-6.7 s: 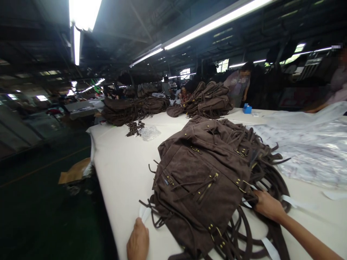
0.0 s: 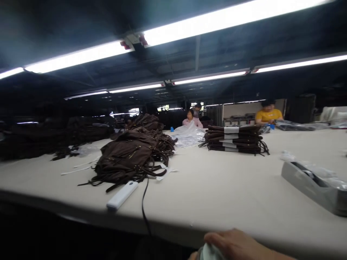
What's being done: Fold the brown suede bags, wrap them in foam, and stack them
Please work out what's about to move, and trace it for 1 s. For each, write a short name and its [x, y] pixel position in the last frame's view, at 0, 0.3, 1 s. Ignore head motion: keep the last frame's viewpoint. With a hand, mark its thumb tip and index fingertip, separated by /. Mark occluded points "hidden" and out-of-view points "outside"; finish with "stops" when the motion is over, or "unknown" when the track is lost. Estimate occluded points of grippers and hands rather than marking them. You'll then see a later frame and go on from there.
clear jar with lid: [209, 254] outside [195, 242]
right hand: outside/[206, 252] outside/[185, 235] [198, 250]/[182, 221]

